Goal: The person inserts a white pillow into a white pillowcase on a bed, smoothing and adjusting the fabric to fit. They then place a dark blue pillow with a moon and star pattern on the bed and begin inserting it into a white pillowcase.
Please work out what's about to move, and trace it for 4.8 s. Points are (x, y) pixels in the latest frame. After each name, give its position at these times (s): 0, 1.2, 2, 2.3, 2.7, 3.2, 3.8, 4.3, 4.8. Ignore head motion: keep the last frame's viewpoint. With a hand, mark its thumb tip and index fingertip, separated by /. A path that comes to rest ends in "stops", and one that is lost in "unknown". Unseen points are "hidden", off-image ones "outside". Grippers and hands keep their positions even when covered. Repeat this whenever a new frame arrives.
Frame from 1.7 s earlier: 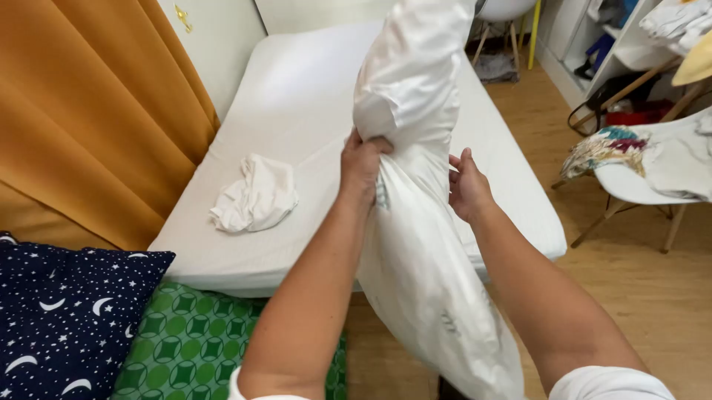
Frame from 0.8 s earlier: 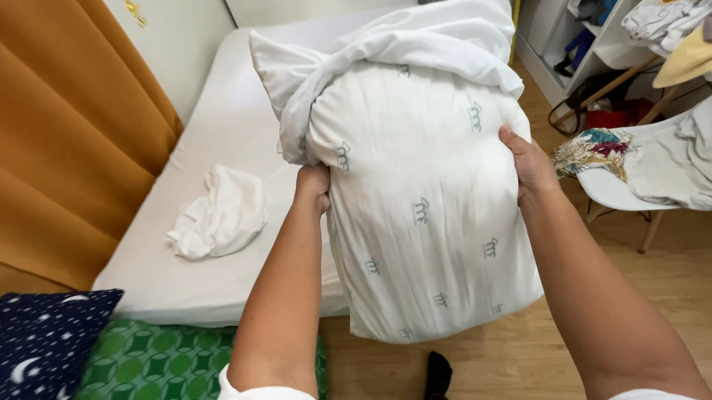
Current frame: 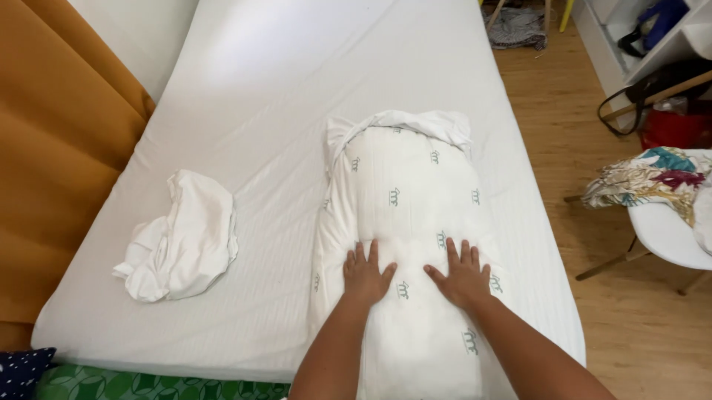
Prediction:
white pillow with green logos: (406, 261) (425, 238) (426, 236) (425, 230) (430, 230) (421, 239) (431, 245) (422, 255) (422, 250)
white pillowcase: (395, 124) (416, 133) (418, 138) (420, 138) (417, 146) (415, 158) (413, 156) (414, 166) (414, 175)
left hand: (395, 262)/(371, 238) (402, 148)/(401, 140) (405, 172)/(397, 153) (399, 184)/(392, 169) (403, 204)/(395, 195) (380, 172)/(367, 162) (453, 186)/(457, 166) (461, 217)/(470, 204) (446, 153)/(443, 151)
right hand: (424, 268)/(451, 240) (397, 174)/(403, 158) (409, 169)/(414, 143) (413, 182)/(411, 174) (418, 170)/(419, 169) (441, 182)/(444, 187) (473, 206)/(472, 206) (486, 176)/(488, 186) (483, 200)/(472, 207)

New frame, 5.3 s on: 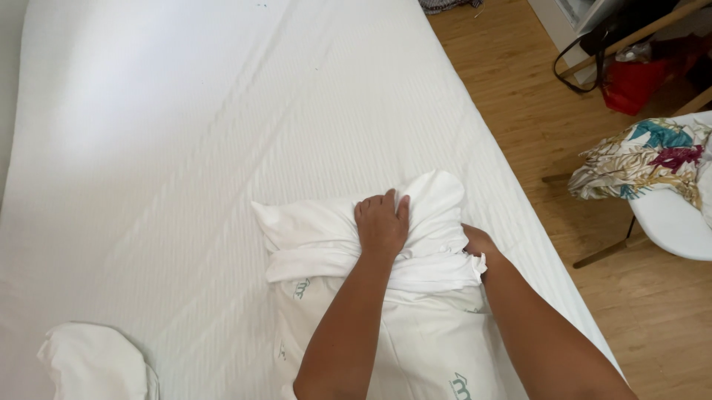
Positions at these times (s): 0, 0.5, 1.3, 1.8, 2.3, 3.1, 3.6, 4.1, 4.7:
white pillow with green logos: (398, 317) (395, 313) (385, 314) (376, 312) (368, 305) (371, 301) (381, 303) (384, 312) (396, 319)
white pillowcase: (367, 239) (368, 239) (364, 218) (361, 213) (353, 218) (356, 218) (358, 214) (350, 215) (352, 224)
left hand: (406, 199)/(392, 195) (387, 199)/(381, 206) (390, 268)/(375, 251) (341, 263)/(344, 244) (312, 274)/(299, 258) (294, 289)/(283, 274) (314, 285)/(321, 257) (368, 267)/(372, 257) (399, 268)/(406, 265)
right hand: (451, 226)/(445, 227) (460, 254)/(457, 261) (448, 273)/(441, 252) (358, 264)/(344, 235) (300, 206)/(307, 202) (292, 199)/(314, 181) (393, 265)/(378, 242) (413, 241)/(410, 224) (443, 280)/(447, 251)

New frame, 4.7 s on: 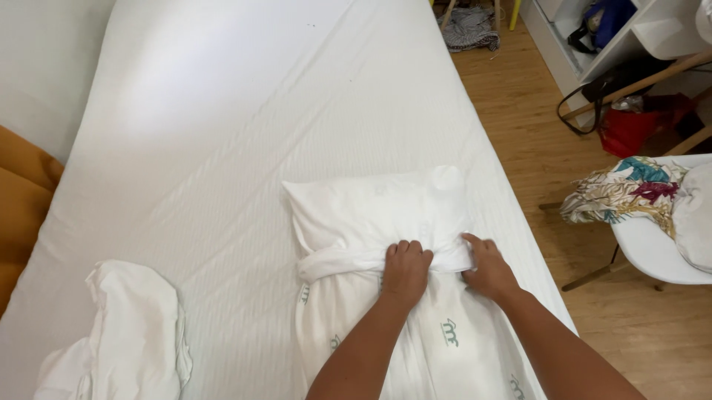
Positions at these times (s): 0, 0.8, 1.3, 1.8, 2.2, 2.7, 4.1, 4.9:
white pillow with green logos: (414, 311) (404, 291) (402, 285) (401, 285) (405, 287) (410, 288) (402, 289) (396, 300)
white pillowcase: (380, 220) (387, 217) (393, 216) (388, 215) (397, 224) (393, 213) (388, 212) (378, 209)
left hand: (421, 263)/(427, 261) (379, 202)/(368, 185) (381, 204)/(367, 184) (338, 209)/(325, 223) (323, 208)/(317, 225) (371, 249)/(355, 228) (328, 259)/(315, 263) (323, 264)/(316, 252)
right hand: (460, 279)/(465, 253) (406, 191)/(411, 164) (407, 191)/(423, 169) (434, 188)/(450, 196) (461, 190)/(473, 200) (436, 232)/(439, 213) (423, 255)/(452, 233) (339, 270)/(334, 265)

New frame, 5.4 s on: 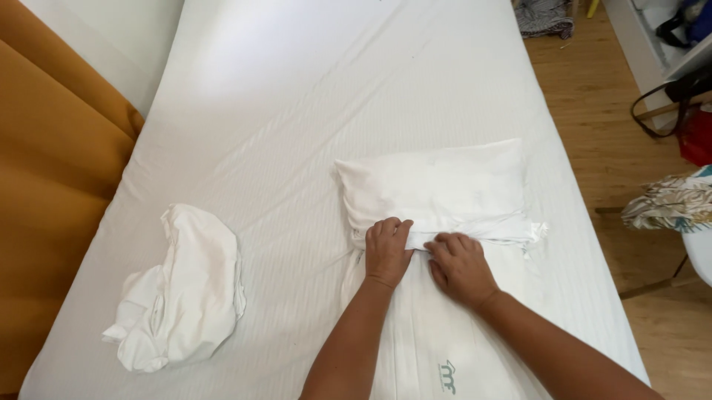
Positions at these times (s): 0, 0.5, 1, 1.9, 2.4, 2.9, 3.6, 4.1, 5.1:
white pillow with green logos: (445, 300) (430, 296) (440, 307) (441, 292) (446, 288) (465, 290) (453, 288) (456, 283) (443, 283)
white pillowcase: (436, 194) (428, 198) (433, 205) (433, 207) (449, 211) (459, 214) (457, 211) (456, 210) (427, 208)
left hand: (410, 248)/(411, 223) (413, 258)/(417, 241) (442, 264)/(446, 246) (490, 272)/(496, 273) (491, 278)/(501, 274) (424, 248)/(428, 237) (403, 267)/(393, 259) (381, 253)/(375, 242) (362, 264)/(359, 242)
right hand: (431, 265)/(429, 244) (448, 209)/(428, 204) (469, 257)/(460, 256) (508, 269)/(508, 243) (538, 276)/(537, 256) (542, 282)/(543, 272) (381, 202)/(404, 208) (402, 205)/(412, 217) (504, 245)/(503, 234)

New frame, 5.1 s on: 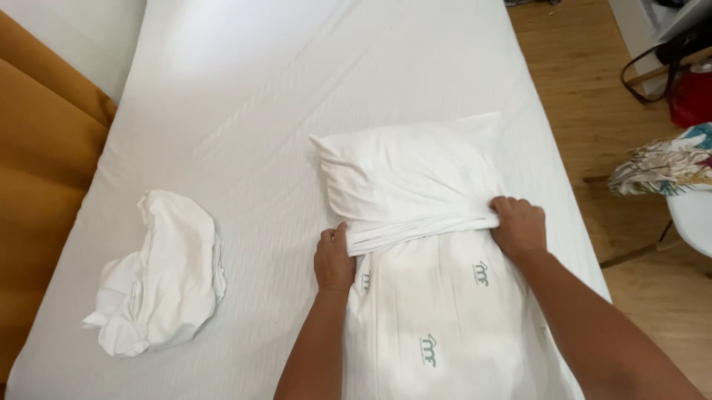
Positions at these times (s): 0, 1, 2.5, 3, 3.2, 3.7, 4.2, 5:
white pillow with green logos: (428, 261) (436, 254) (455, 247) (459, 228) (454, 228) (465, 238) (448, 237) (456, 245)
white pillowcase: (412, 183) (418, 174) (446, 136) (449, 144) (447, 150) (451, 156) (444, 160) (445, 171)
left hand: (346, 244)/(341, 221) (381, 224)/(344, 216) (432, 158)/(437, 160) (416, 154)/(430, 154) (420, 177)/(424, 172) (478, 202)/(458, 168) (504, 222)/(503, 223) (402, 236)/(399, 231)
right hand: (492, 219)/(490, 207) (489, 225)/(487, 230) (491, 161)/(479, 163) (503, 153)/(488, 154) (511, 187)/(503, 192) (514, 207)/(523, 219) (518, 220)/(513, 195) (443, 237)/(433, 199)

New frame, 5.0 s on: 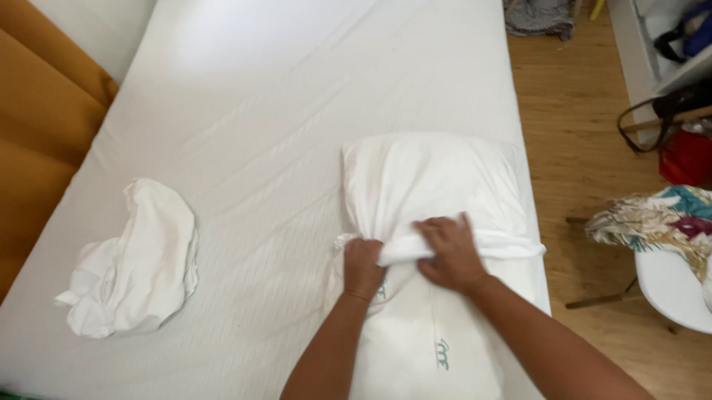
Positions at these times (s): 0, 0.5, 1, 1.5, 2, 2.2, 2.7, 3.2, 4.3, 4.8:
white pillow with green logos: (434, 272) (436, 273) (441, 273) (427, 277) (440, 285) (442, 286) (454, 293) (452, 299) (420, 284) (436, 291)
white pillowcase: (434, 198) (434, 195) (438, 194) (443, 202) (446, 203) (443, 202) (450, 205) (451, 210) (429, 211) (439, 209)
left hand: (384, 254)/(381, 249) (350, 258)/(346, 245) (432, 252)/(442, 224) (492, 281)/(496, 275) (407, 239)/(415, 232) (363, 247)/(358, 233) (373, 269)/(363, 257) (375, 273)/(376, 265) (469, 310)/(482, 301) (390, 266)/(369, 245)
right hand: (422, 263)/(417, 224) (432, 243)/(423, 231) (511, 258)/(509, 245) (526, 259)/(539, 250) (532, 294)/(537, 280) (532, 291)/(535, 274) (543, 301)/(546, 278) (423, 289)/(419, 277) (521, 271)/(527, 260) (521, 312)/(530, 294)

